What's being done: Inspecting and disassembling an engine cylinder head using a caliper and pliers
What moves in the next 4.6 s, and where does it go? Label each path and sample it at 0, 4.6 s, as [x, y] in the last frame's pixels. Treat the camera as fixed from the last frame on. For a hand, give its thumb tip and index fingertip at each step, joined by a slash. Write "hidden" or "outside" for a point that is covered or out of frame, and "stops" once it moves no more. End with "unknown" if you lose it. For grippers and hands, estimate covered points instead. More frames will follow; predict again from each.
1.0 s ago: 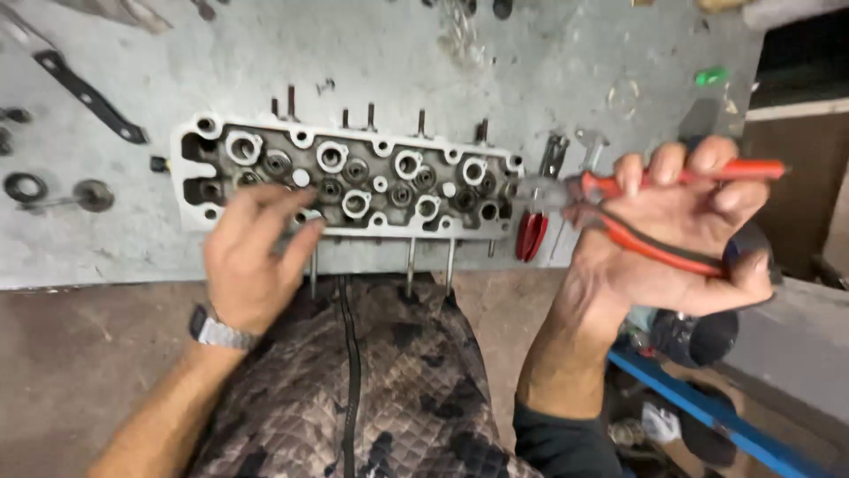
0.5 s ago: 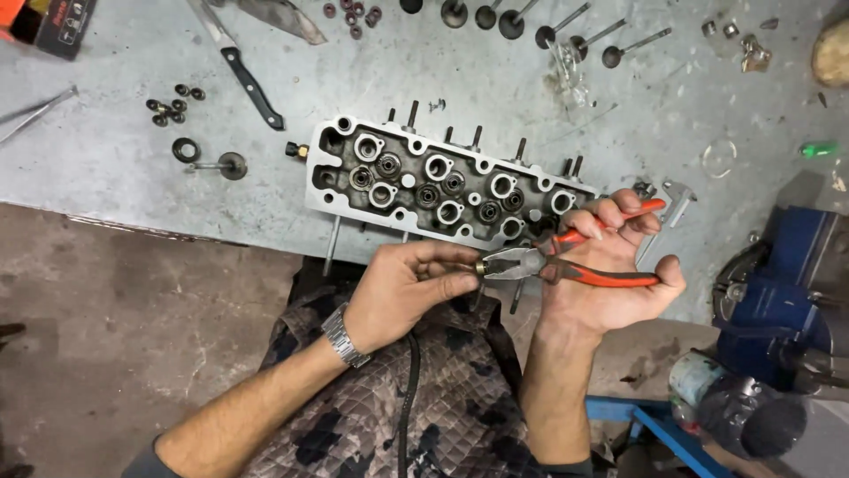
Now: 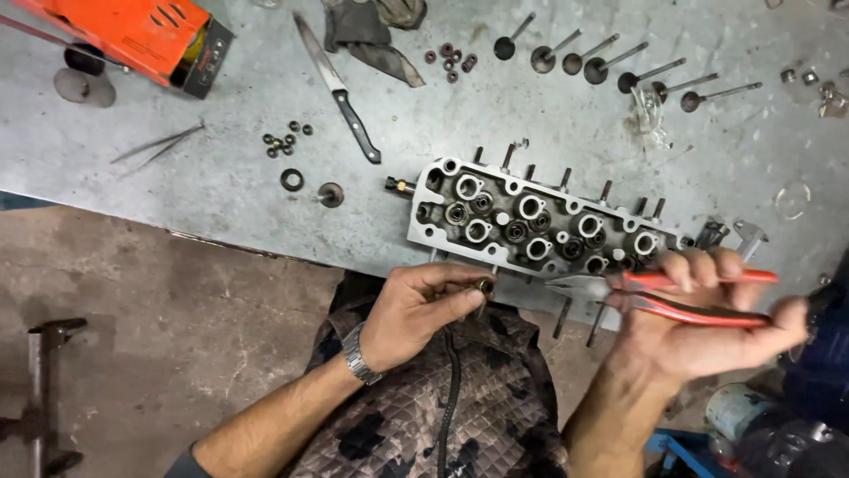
left hand: [481, 296]/[490, 275] [287, 98]/[296, 105]

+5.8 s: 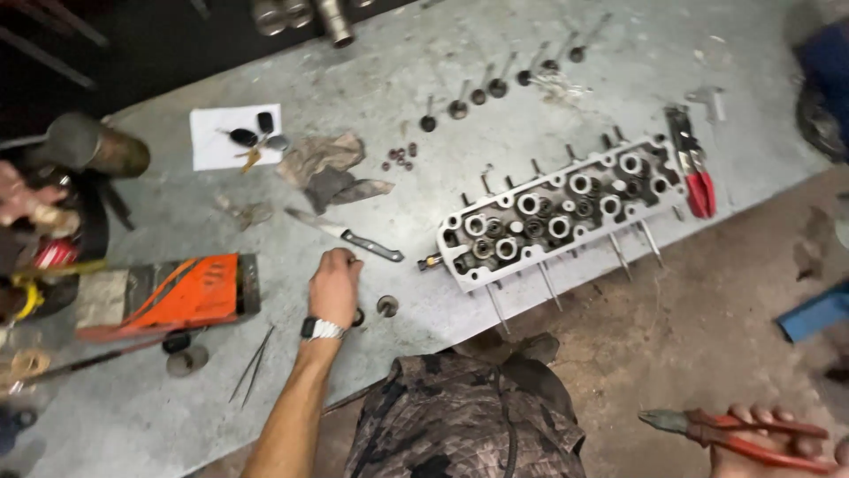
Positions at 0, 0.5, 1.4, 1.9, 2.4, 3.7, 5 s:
orange-handled pliers: [716, 429] [657, 417] [786, 165] [800, 169] stops
small metal valve stem seal: hidden hidden [791, 408] [799, 388] [766, 399] [735, 410] [689, 413]
bunch of old valve stem seals: hidden [584, 360] [760, 451] [739, 417] hidden hidden hidden
left hand: [360, 262]/[352, 258] [589, 342]/[597, 342] [785, 399]/[795, 411] [788, 378]/[780, 395] [760, 389]/[749, 392] [726, 405]/[725, 410] [682, 411]/[678, 416]
right hand: [833, 438]/[797, 440] [719, 393]/[673, 389] [789, 150]/[811, 117] [797, 401]/[807, 380] [758, 409]/[763, 388] [729, 421]/[738, 401] [685, 425]/[695, 406]

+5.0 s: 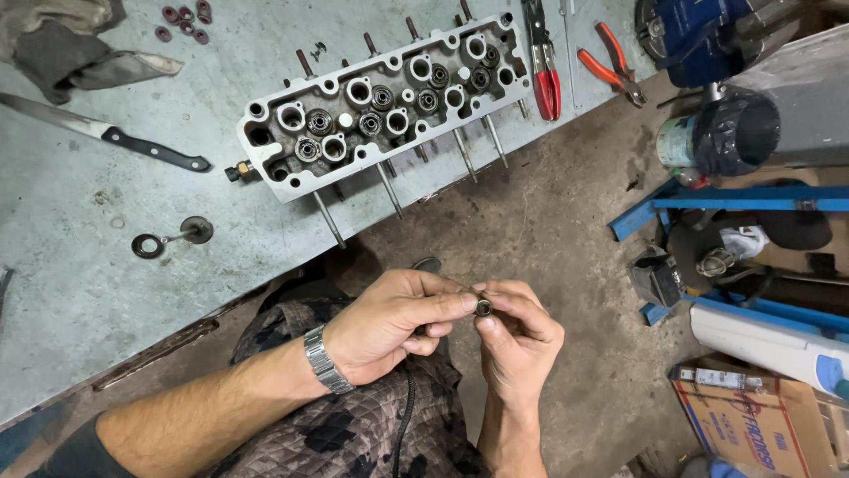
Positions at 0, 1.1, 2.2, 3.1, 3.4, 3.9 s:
bunch of old valve stem seals: hidden [424, 321] [431, 325] [430, 333] [443, 313] hidden
left hand: [473, 306]/[471, 311] [476, 298]/[476, 308] [483, 302]/[481, 313] [481, 310]/[482, 321] [473, 281]/[475, 300] [598, 300]/[587, 305]
right hand: [478, 319]/[489, 299] [482, 318]/[491, 301] [480, 322]/[502, 309] [476, 328]/[496, 320] [472, 317]/[482, 306] [536, 272]/[520, 258]

